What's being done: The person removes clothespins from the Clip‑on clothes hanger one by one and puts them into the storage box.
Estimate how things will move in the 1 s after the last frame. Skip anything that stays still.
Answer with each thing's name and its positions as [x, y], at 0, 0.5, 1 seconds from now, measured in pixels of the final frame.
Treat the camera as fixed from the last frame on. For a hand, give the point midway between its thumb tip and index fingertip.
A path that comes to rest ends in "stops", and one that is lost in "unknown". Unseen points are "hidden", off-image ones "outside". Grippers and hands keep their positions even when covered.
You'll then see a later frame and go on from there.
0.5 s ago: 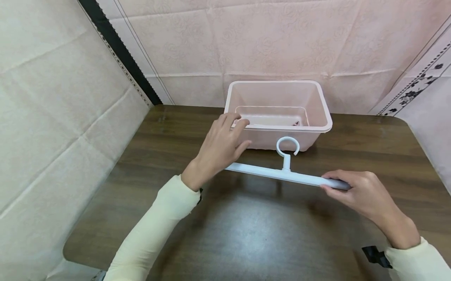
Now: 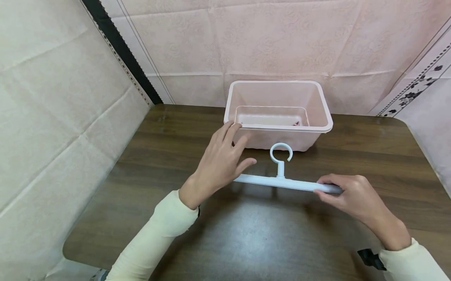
light blue plastic clothes hanger: [280, 182] [270, 191] [265, 199]
left hand: [251, 149] [253, 153] [253, 159]
right hand: [314, 188] [304, 197] [296, 204]

